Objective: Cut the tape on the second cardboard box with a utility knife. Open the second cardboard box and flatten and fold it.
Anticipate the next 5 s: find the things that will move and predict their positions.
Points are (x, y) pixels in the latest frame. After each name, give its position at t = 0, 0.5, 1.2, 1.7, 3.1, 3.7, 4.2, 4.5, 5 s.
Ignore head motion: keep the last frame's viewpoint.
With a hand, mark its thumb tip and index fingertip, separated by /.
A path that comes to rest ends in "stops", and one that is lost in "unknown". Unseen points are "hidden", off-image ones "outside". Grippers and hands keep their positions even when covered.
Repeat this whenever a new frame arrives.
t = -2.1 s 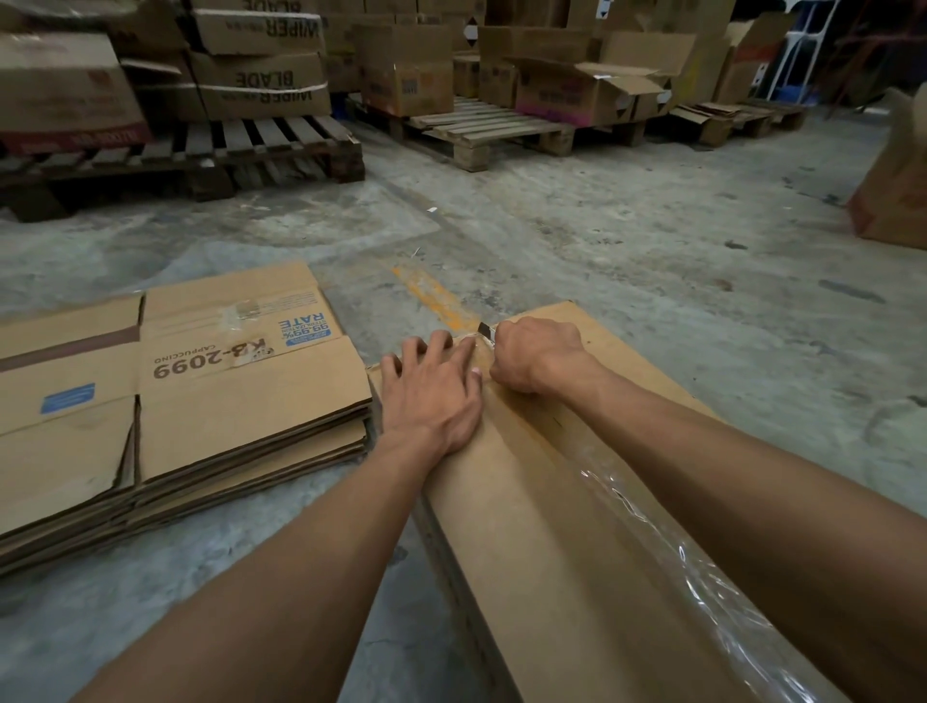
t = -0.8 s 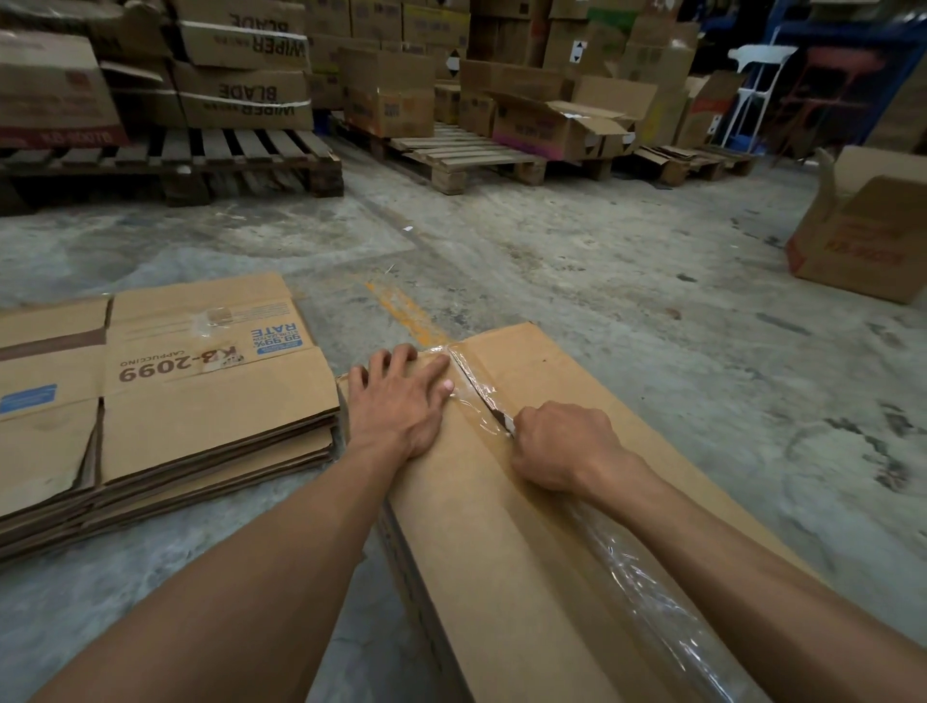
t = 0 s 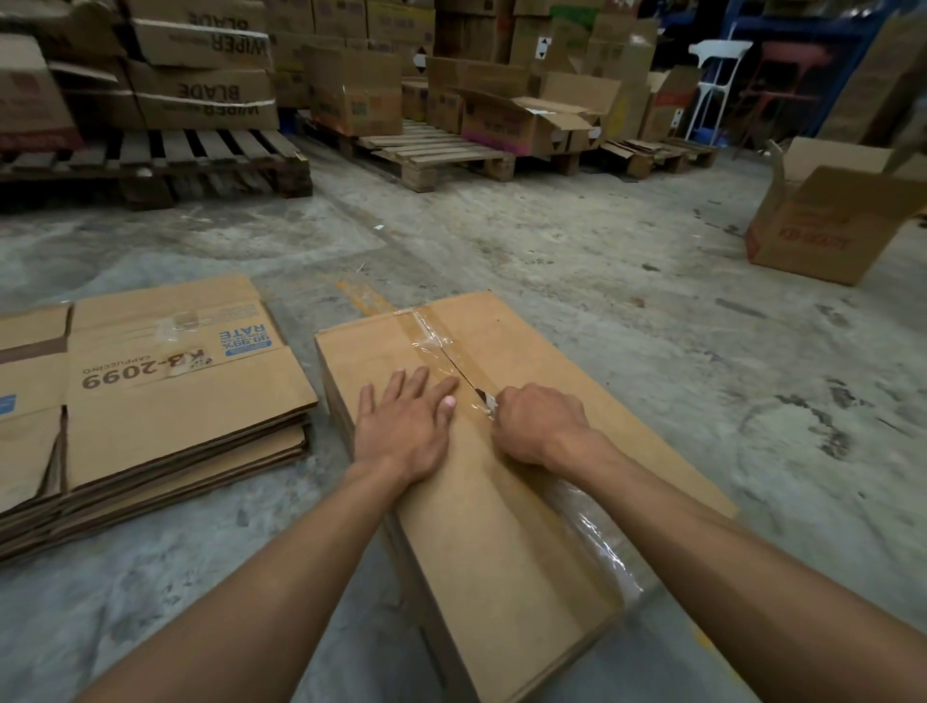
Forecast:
KB-2041 cardboard box: (500, 457) (500, 464) (500, 468) (503, 461) (496, 430) (495, 435) (496, 438) (502, 446) (533, 456)
white utility knife: (490, 403) (546, 472) (593, 522) (612, 531) (652, 553) outside outside outside hidden
left hand: (449, 394)/(453, 369) (451, 394)/(454, 369) (454, 396)/(455, 374) (544, 464)/(553, 433) (494, 421)/(524, 408) (531, 459)/(527, 422) (514, 449)/(513, 436) (506, 448)/(509, 425) (560, 443)/(528, 436)
right hand: (502, 408)/(505, 398) (552, 470)/(559, 467) (605, 519)/(611, 524) (612, 523)/(613, 518) (637, 541)/(663, 589) outside (596, 531)/(580, 465) (621, 494)/(597, 439) (706, 386)/(695, 393)

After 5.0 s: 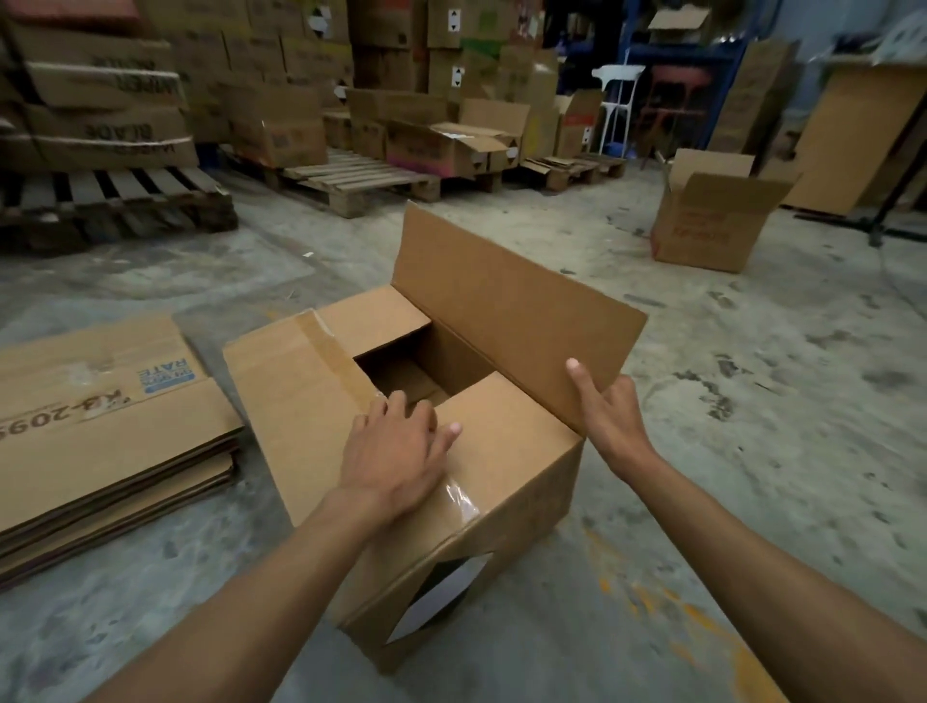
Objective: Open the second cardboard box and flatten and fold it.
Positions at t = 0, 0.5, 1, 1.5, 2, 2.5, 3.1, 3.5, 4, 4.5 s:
KB-2041 cardboard box: (435, 435) (486, 408) (519, 376) (498, 386) (454, 409) (465, 400) (516, 383) (518, 369) (516, 356) (526, 350)
left hand: (454, 420)/(434, 420) (479, 334)/(472, 354) (418, 265)/(446, 298) (309, 406)/(348, 425) (230, 406)/(270, 425) (216, 415)/(248, 433) (358, 311)/(394, 324) (463, 368)/(476, 353) (398, 308)/(416, 324) (420, 262)/(432, 268)
right hand: (571, 359)/(562, 365) (627, 312)/(615, 337) (583, 272)/(598, 229) (425, 418)/(444, 370) (594, 461)/(567, 448) (625, 404)/(596, 421) (710, 395)/(734, 399) (630, 312)/(675, 315) (577, 370)/(583, 331) (510, 353)/(525, 319)

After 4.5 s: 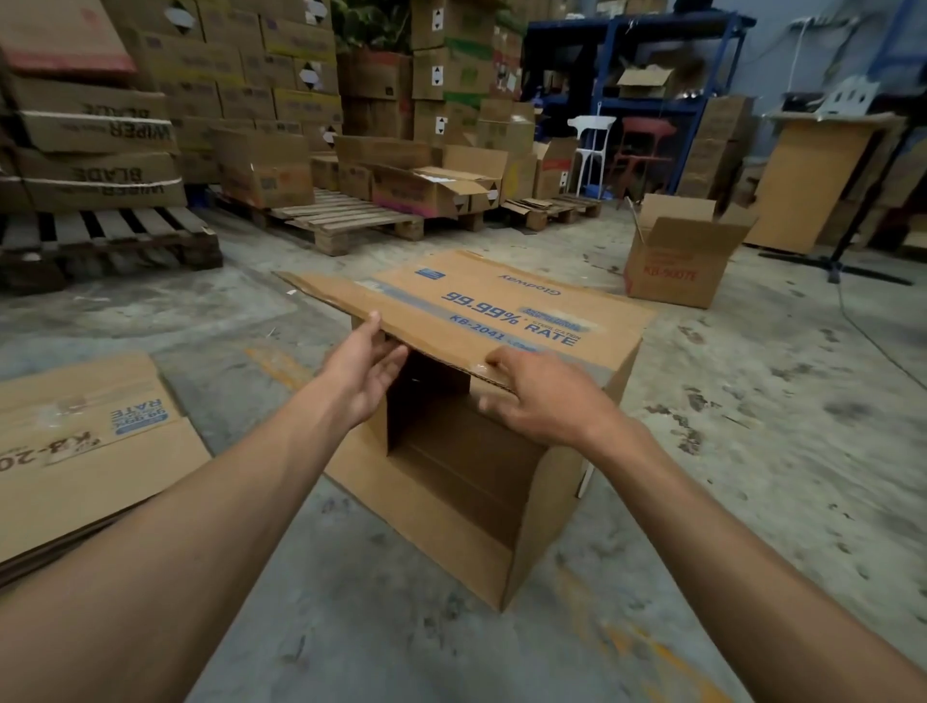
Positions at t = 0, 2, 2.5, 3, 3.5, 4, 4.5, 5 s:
KB-2041 cardboard box: (485, 399) (416, 458) (429, 496) (470, 491) (488, 491) (474, 518) (497, 546) (466, 591)
left hand: (384, 316)/(396, 322) (206, 472)/(236, 489) (320, 532)/(293, 524) (353, 519)/(401, 574) (353, 508)/(346, 529) (361, 559)/(346, 557) (399, 540)/(373, 582) (427, 594)/(414, 544)
right hand: (467, 403)/(483, 369) (582, 439)/(567, 455) (526, 539)/(550, 507) (408, 601)/(445, 525) (560, 665)/(522, 599) outside/(539, 629) (529, 688)/(481, 614) (529, 590)/(537, 540)

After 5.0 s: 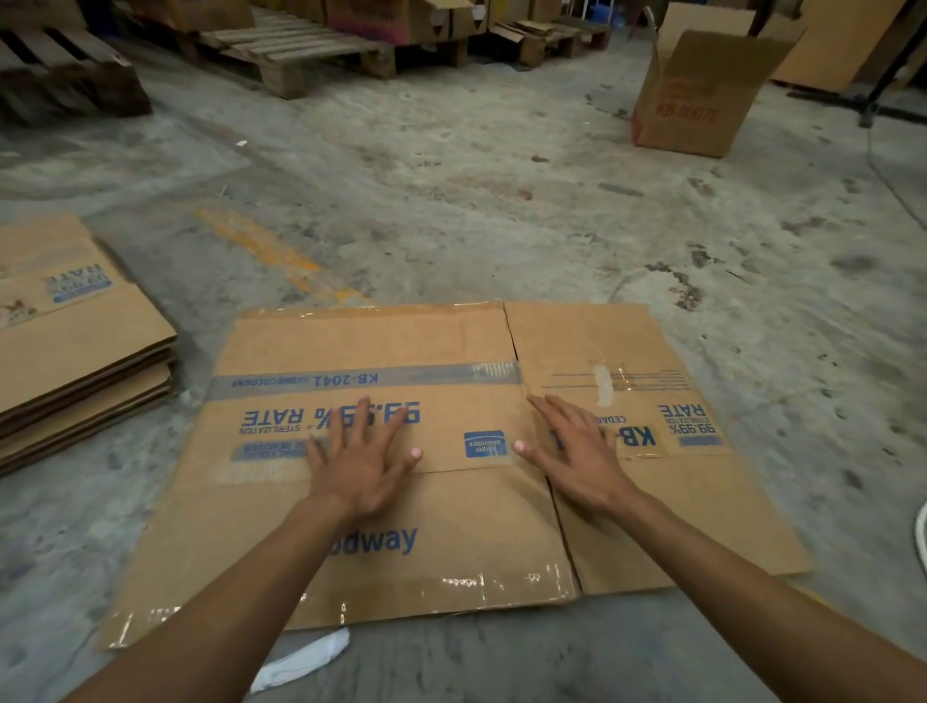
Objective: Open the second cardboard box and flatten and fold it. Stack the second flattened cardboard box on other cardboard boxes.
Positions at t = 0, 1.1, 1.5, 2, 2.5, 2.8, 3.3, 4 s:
KB-2041 cardboard box: (456, 442) (460, 439) (469, 440) (473, 377) (452, 172) (43, 66) outside outside
left hand: (417, 446)/(401, 402) (393, 414)/(380, 383) (391, 527)/(379, 466) (361, 578)/(367, 392) (208, 172)/(265, 123) outside outside outside
right hand: (520, 438)/(529, 394) (512, 412)/(528, 366) (558, 616)/(514, 526) (582, 444)/(548, 391) (600, 285)/(583, 226) (261, 170)/(230, 129) outside outside

